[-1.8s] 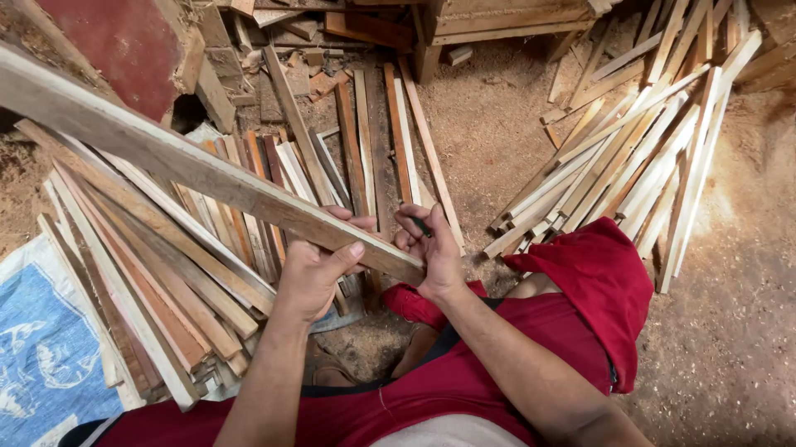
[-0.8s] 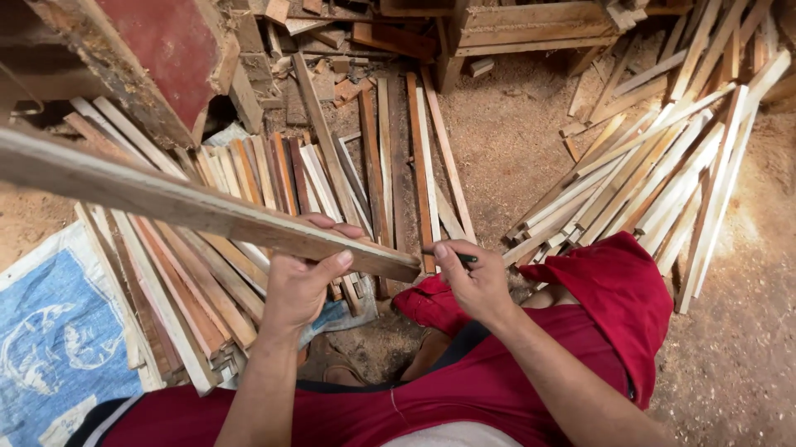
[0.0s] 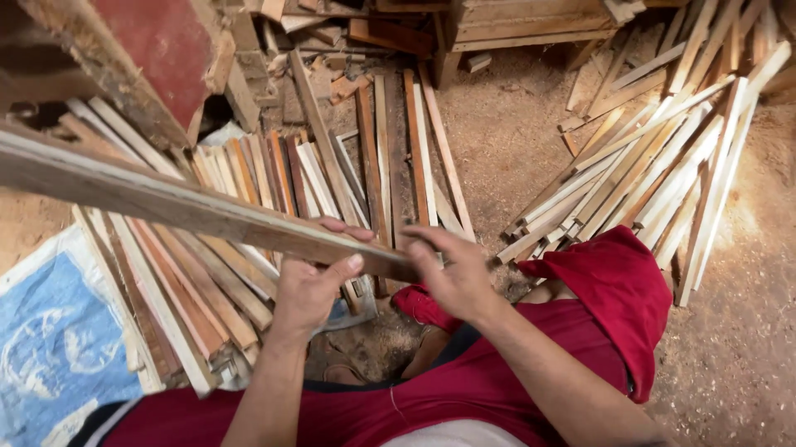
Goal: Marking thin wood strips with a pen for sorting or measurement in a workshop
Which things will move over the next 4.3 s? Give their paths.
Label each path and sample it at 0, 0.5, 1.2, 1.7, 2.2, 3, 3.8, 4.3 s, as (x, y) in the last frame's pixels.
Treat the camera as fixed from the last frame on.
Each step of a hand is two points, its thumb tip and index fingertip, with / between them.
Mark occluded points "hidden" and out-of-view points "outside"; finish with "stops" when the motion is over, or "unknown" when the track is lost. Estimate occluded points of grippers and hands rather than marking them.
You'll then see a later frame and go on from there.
gray-brown wood strip with a dark end: (211, 219) (177, 210) (229, 208) (207, 205) (222, 206) (301, 223) (286, 222) (270, 219)
dark green pen: (411, 247) (434, 244) (382, 244) (389, 242) (415, 238) (407, 216) (353, 216) (357, 215)
pale wood strip with a brown side: (211, 199) (166, 182) (228, 175) (208, 174) (228, 180) (302, 197) (277, 191) (268, 191)
left hand: (364, 257)/(342, 229) (314, 248)/(299, 213) (378, 260)/(378, 261) (377, 274)/(367, 258) (383, 272)/(371, 241) (401, 258)/(384, 259) (381, 264)/(381, 271) (369, 258)/(375, 255)
right hand: (412, 248)/(402, 233) (413, 240)/(403, 226) (336, 234)/(317, 233) (347, 234)/(335, 240) (387, 226)/(371, 214) (380, 212)/(350, 202) (313, 220)/(293, 209) (312, 216)/(298, 216)

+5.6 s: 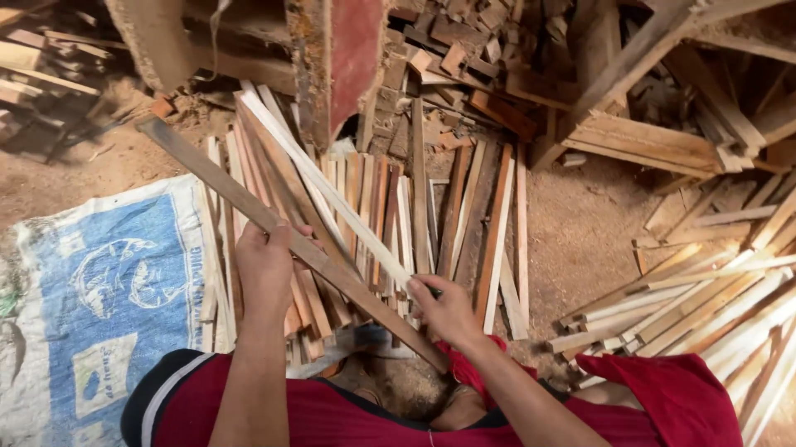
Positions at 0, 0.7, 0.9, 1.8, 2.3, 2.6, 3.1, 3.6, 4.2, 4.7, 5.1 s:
gray-brown wood strip with a dark end: (302, 248) (312, 242) (363, 192) (467, 219) (464, 219) (466, 217) (509, 220) (438, 250) (484, 217) (484, 195) (412, 211)
dark green pen: (433, 291) (416, 292) (434, 288) (482, 280) (484, 276) (486, 283) (489, 299) (494, 321) (514, 304) hidden hidden
pinkish-orange wood strip: (494, 230) (494, 230) (494, 230) (494, 230) (512, 206) (518, 207) (520, 227) (425, 243) (419, 200) (408, 201) (401, 201)
left hand: (281, 221)/(280, 217) (304, 222)/(303, 207) (388, 220)/(389, 212) (482, 286)/(479, 267) (472, 288)/(468, 271) (463, 287)/(460, 269) (450, 241)/(436, 233) (335, 107)/(325, 85) (364, 151)/(401, 155) (457, 261)/(460, 247) (481, 295)/(478, 275)
right hand: (414, 287)/(411, 280) (394, 305)/(398, 269) (426, 335)/(430, 306) (458, 294)/(470, 286) (476, 289)/(470, 282) (476, 289)/(471, 282) (484, 290)/(492, 270) (466, 338)/(460, 312) (479, 314)/(482, 296) (489, 307)/(506, 276) (476, 322)/(485, 284)

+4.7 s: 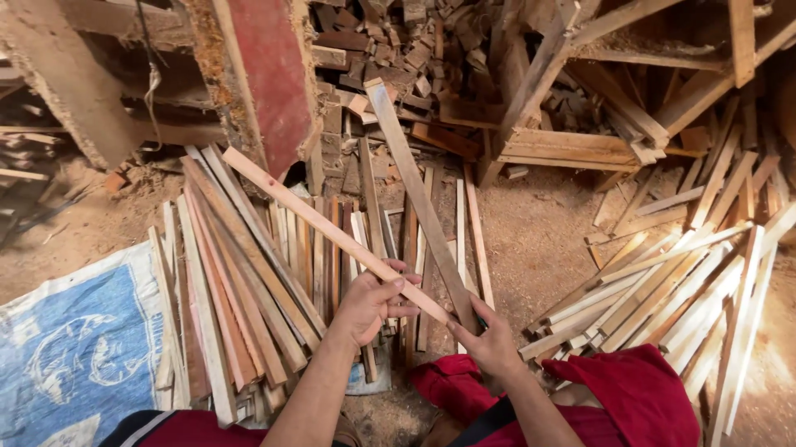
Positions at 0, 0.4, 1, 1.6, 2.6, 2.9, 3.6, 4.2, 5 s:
gray-brown wood strip with a dark end: (427, 217) (357, 244) (350, 253) (282, 247) (275, 238) (267, 243) (286, 248) (279, 239) (282, 253)
dark green pen: hidden hidden hidden hidden (462, 316) (476, 315) (463, 316) (445, 307) (485, 316)
pinkish-orange wood strip: (338, 236) (332, 236) (340, 235) (286, 234) (283, 226) (274, 228) (299, 232) (294, 221) (293, 236)
left hand: (405, 284)/(407, 270) (432, 314)/(428, 295) (423, 312)/(423, 291) (368, 281)/(360, 259) (397, 290)/(384, 267) (398, 294)/(385, 272) (416, 308)/(401, 283) (423, 324)/(415, 307) (415, 317)/(402, 291)
right hand: (448, 324)/(461, 292) (437, 341)/(437, 302) (435, 337)/(429, 305) (485, 288)/(468, 278) (433, 325)/(440, 304) (456, 312)/(457, 286) (438, 303)/(422, 302) (426, 296)/(405, 289) (465, 301)/(449, 298)

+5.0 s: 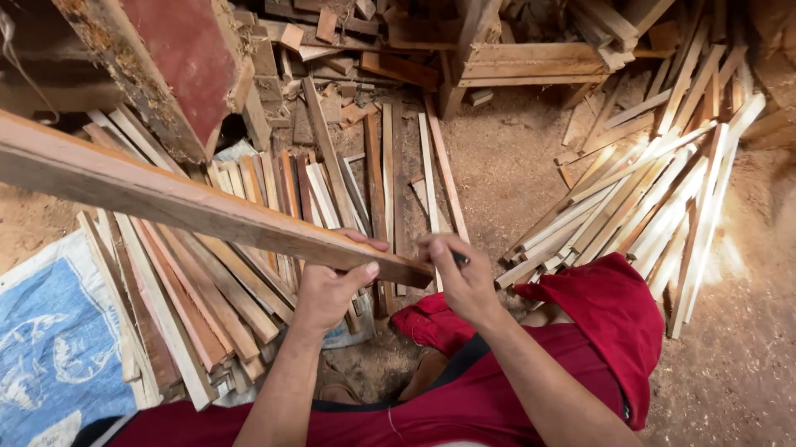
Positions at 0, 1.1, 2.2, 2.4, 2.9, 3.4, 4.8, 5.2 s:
gray-brown wood strip with a dark end: (218, 220) (206, 203) (230, 211) (231, 221) (277, 221) (286, 225) (329, 233) (329, 237)
dark green pen: (454, 256) (424, 256) (425, 271) (458, 266) (448, 273) (444, 265) (388, 220) (385, 218)
pinkish-orange wood strip: (218, 199) (207, 183) (230, 188) (231, 202) (279, 198) (288, 205) (333, 208) (325, 197)
left hand: (381, 267)/(364, 242) (315, 235)/(304, 212) (379, 269)/(367, 244) (362, 261)/(347, 236) (342, 241)/(332, 211) (346, 241)/(339, 220) (409, 282)/(392, 303) (418, 290)/(397, 309)
right hand: (432, 243)/(415, 242) (409, 281)/(410, 260) (398, 255)/(387, 277) (433, 244)/(414, 253) (418, 265)/(416, 270) (419, 262)/(417, 245) (363, 210)/(333, 207) (356, 210)/(329, 204)

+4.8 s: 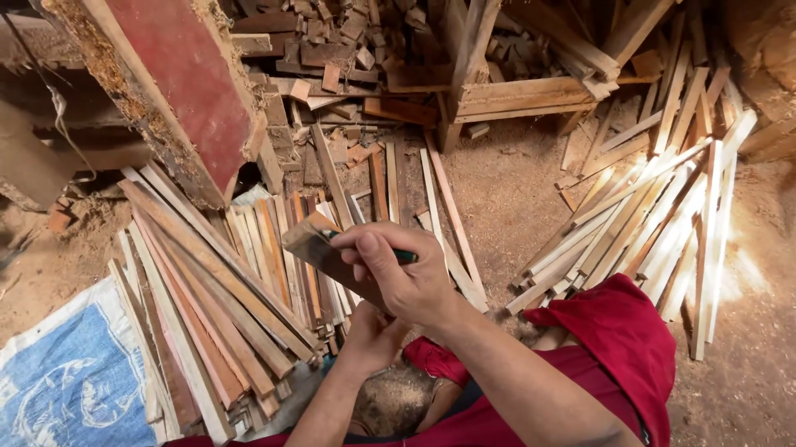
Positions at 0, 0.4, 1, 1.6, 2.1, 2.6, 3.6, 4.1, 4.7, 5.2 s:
gray-brown wood strip with a dark end: (338, 267) (338, 271) (329, 263) (325, 266) (257, 256) (239, 276) (342, 221) (386, 239) (370, 240) (367, 205)
dark green pen: (388, 252) (385, 251) (395, 255) (408, 271) (452, 294) (403, 307) hidden hidden (426, 270) (436, 269)
pinkish-orange wood strip: (342, 243) (334, 234) (330, 240) (325, 244) (257, 240) (278, 261) (223, 255) stops
cream-white wood strip: (432, 205) (432, 205) (432, 205) (432, 205) (432, 205) (432, 205) (432, 205) (435, 217) (408, 201) (351, 199)
left hand: (417, 310)/(401, 332) (425, 318)/(407, 338) (415, 311)/(402, 310) (413, 311)/(396, 311) (300, 263)/(287, 236) (277, 287)/(287, 287) (358, 265)/(370, 271) (392, 270)/(398, 268) (391, 246)/(393, 242) (379, 241)/(391, 246)
right hand: (364, 245)/(338, 243) (358, 245)/(334, 241) (360, 248)/(345, 266) (378, 257)/(362, 269) (429, 297)/(423, 291) (379, 303)/(374, 302) (392, 299)/(387, 302) (436, 295)/(449, 293) (408, 276)/(410, 261) (390, 296)/(377, 308)

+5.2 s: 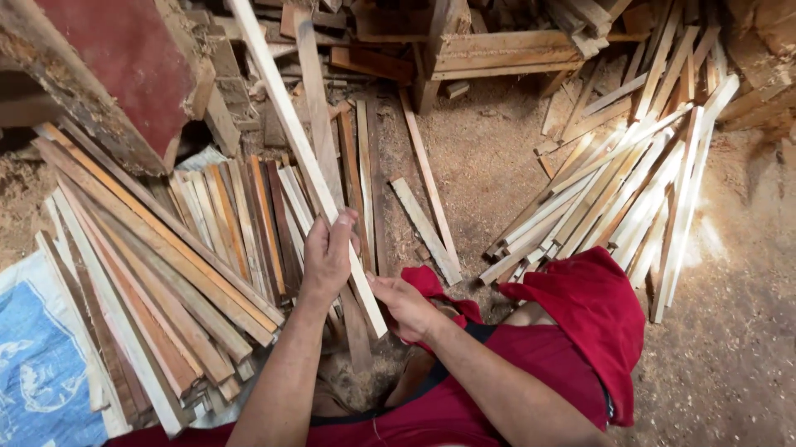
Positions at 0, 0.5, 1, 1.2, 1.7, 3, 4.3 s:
gray-brown wood strip with a dark end: (330, 174) (328, 168) (396, 151) (379, 164) (395, 159) (187, 187) (217, 220)
dark green pen: (409, 242) (420, 242) (433, 241) (417, 255) (435, 241) (411, 248) (421, 248)
cream-white wood strip: (311, 168) (314, 174) (328, 160) (346, 157) (249, 165) (184, 164) (218, 205)
left hand: (345, 216)/(358, 220) (345, 219)/(356, 228) (350, 215)/(356, 198) (372, 213)/(379, 199) (336, 199)/(329, 181) (330, 223)/(317, 204) (327, 237)/(306, 215)
right hand: (359, 272)/(345, 285) (358, 276)/(343, 293) (406, 236)/(416, 220) (392, 249)/(395, 224) (408, 238)/(422, 208) (391, 266)/(392, 244) (388, 261)/(395, 241)

